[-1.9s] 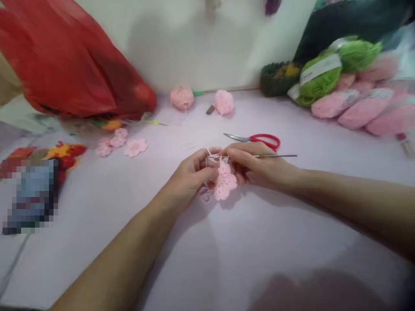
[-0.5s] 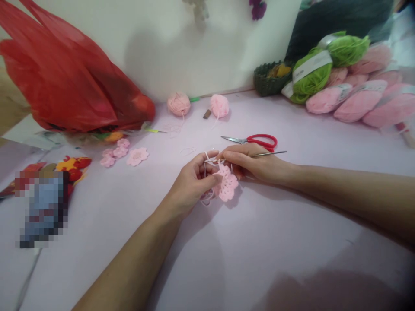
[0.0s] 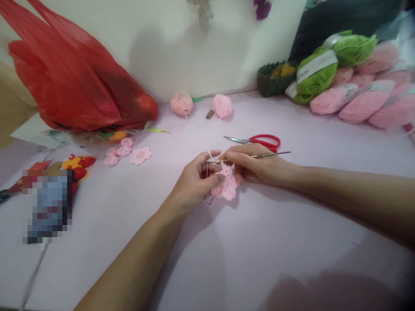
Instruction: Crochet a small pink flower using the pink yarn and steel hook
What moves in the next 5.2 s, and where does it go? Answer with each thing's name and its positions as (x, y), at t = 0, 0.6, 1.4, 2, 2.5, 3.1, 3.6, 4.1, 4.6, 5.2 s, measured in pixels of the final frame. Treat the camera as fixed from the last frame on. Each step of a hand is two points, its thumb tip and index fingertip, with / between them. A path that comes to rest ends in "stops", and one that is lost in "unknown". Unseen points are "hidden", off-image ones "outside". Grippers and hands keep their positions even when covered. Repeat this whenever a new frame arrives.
left hand: (228, 175)/(221, 154) (228, 175)/(221, 153) (227, 174)/(221, 153) (225, 174)/(221, 153) (224, 175)/(219, 152) (224, 173)/(216, 149) (224, 173)/(216, 151) (225, 173)/(218, 152) (226, 174)/(219, 151) (225, 172)/(215, 148)
right hand: (226, 155)/(223, 171) (226, 155)/(234, 173) (226, 155)/(228, 172) (227, 154)/(226, 170) (226, 156)/(229, 172) (226, 155)/(227, 171) (226, 155)/(226, 171) (226, 155)/(231, 172) stops

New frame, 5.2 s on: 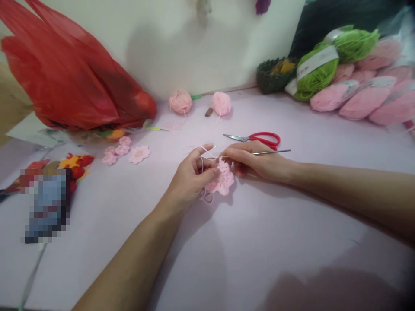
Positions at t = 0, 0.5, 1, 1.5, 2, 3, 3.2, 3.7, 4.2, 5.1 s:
pink crochet flower in progress: (222, 179) (215, 174) (206, 170) (218, 170) (229, 177) (227, 179) (227, 177) (228, 171) stops
steel crochet hook: (249, 154) (252, 155) (257, 154) (253, 155) (258, 154) (256, 158) (256, 157) (259, 152) (260, 154) (263, 153)
loose pink yarn strand: (202, 155) (195, 154) (186, 153) (196, 147) (135, 170) (162, 180) (183, 179) (203, 183) (209, 181) (203, 173)
left hand: (225, 170)/(214, 146) (216, 165)/(210, 144) (206, 160)/(200, 142) (213, 155)/(206, 139) (102, 136)/(92, 140) (165, 151)/(153, 143) (194, 134)/(191, 122) (196, 121)/(217, 133) (195, 125)/(215, 133) (179, 135)/(205, 137)
right hand: (225, 153)/(228, 170) (229, 152)/(229, 169) (233, 149)/(228, 162) (225, 161)/(226, 165) (229, 163)/(235, 167) (227, 161)/(231, 172) (227, 161)/(230, 171) (230, 154)/(232, 163) (230, 155)/(233, 164) (231, 153)/(236, 162)

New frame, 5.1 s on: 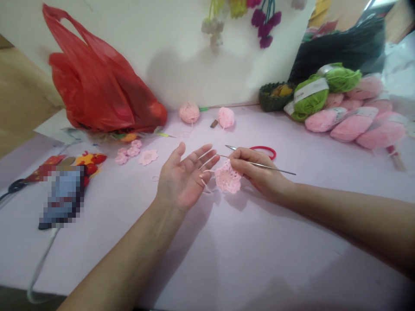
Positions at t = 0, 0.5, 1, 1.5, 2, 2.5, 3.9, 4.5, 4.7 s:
pink crochet flower in progress: (228, 179) (227, 181) (227, 179) (227, 181) (221, 181) (215, 178) (217, 185) stops
steel crochet hook: (257, 165) (254, 167) (253, 165) (251, 167) (255, 172) (265, 177) stops
loose pink yarn strand: (205, 179) (200, 169) (201, 171) (169, 180) (211, 161) (206, 161) (209, 164) (204, 160) (204, 160)
left hand: (188, 144)/(210, 147) (192, 114)/(228, 125) (202, 158)/(212, 158) (217, 171)/(222, 170) (222, 173)/(220, 154) (215, 169)/(216, 155) (218, 175)/(219, 160) (219, 176)/(210, 150) (218, 176)/(208, 149)
right hand: (231, 163)/(234, 171) (230, 167)/(233, 174) (229, 165)/(231, 172) (228, 167)/(230, 175) (233, 161)/(225, 170) (236, 163)/(235, 178) (233, 167)/(230, 176) (235, 166)/(233, 182) (235, 166)/(233, 183)

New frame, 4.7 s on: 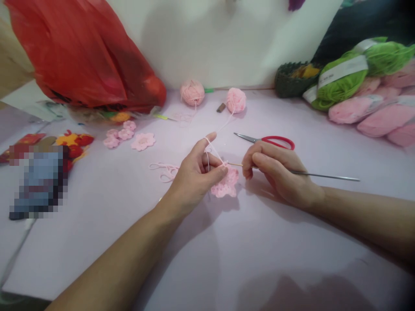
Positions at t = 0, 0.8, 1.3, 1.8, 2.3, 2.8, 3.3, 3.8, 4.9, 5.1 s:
pink crochet flower in progress: (226, 181) (227, 183) (231, 179) (232, 182) (231, 178) (231, 176) (231, 175) (227, 185) (224, 192) (225, 187)
steel crochet hook: (292, 172) (291, 173) (280, 171) (275, 164) (273, 162) (275, 160) (278, 160) (275, 167) (271, 177) (269, 173)
loose pink yarn strand: (212, 147) (215, 150) (215, 148) (217, 150) (200, 171) (185, 164) (173, 168) (169, 170) (200, 168) (163, 169)
left hand: (230, 167)/(216, 135) (232, 169)/(221, 138) (233, 168)/(223, 139) (234, 171)/(222, 141) (214, 153)/(204, 134) (184, 136)/(185, 136) (160, 130)/(162, 137) (207, 141)/(219, 133) (162, 118)/(217, 125) (216, 153)/(221, 146)
right hand: (252, 157)/(249, 177) (250, 158)/(249, 177) (241, 160)/(247, 174) (238, 157)/(244, 173) (239, 154)/(243, 170) (240, 153)/(244, 168) (244, 153)/(244, 167) (240, 159)/(242, 176) (234, 170)/(236, 185) (235, 165)/(238, 180)

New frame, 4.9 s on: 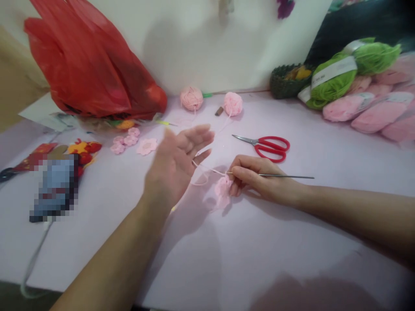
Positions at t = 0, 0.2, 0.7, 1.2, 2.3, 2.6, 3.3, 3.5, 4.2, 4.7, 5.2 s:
pink crochet flower in progress: (222, 191) (223, 186) (226, 177) (223, 178) (223, 176) (223, 180) (222, 180) (220, 180) (219, 178) stops
steel crochet hook: (265, 175) (263, 172) (267, 165) (267, 163) (268, 162) (266, 164) (265, 164) (267, 165) (273, 166) (272, 167) (272, 170)
loose pink yarn strand: (199, 169) (166, 172) (214, 162) hidden (216, 150) (218, 151) (215, 151) (213, 151) (212, 151) stops
left hand: (163, 126)/(212, 130) (213, 155)/(219, 148) (209, 152)/(217, 173) unknown
right hand: (230, 170)/(233, 184) (232, 165)/(235, 179) (235, 157)/(238, 171) (237, 155)/(237, 169) (238, 153)/(237, 167) (235, 156)/(238, 171) (236, 156)/(237, 172) (236, 157)/(238, 174) (239, 158)/(234, 172) (239, 158)/(233, 171) (241, 155)/(229, 158)

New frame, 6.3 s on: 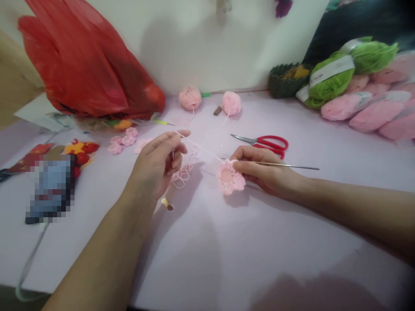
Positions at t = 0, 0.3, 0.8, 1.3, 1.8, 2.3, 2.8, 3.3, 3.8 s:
loose pink yarn strand: (184, 168) (173, 172) (181, 174) (181, 174) (181, 174) (181, 174) (211, 174) (197, 181) (165, 171)
left hand: (182, 139)/(189, 135) (152, 125)/(155, 134) (180, 146)/(174, 137) (204, 139)/(228, 142) (184, 131)/(218, 141) (199, 136)/(226, 144) (188, 133)/(221, 146) (147, 121)/(205, 121) (215, 151)/(225, 150)

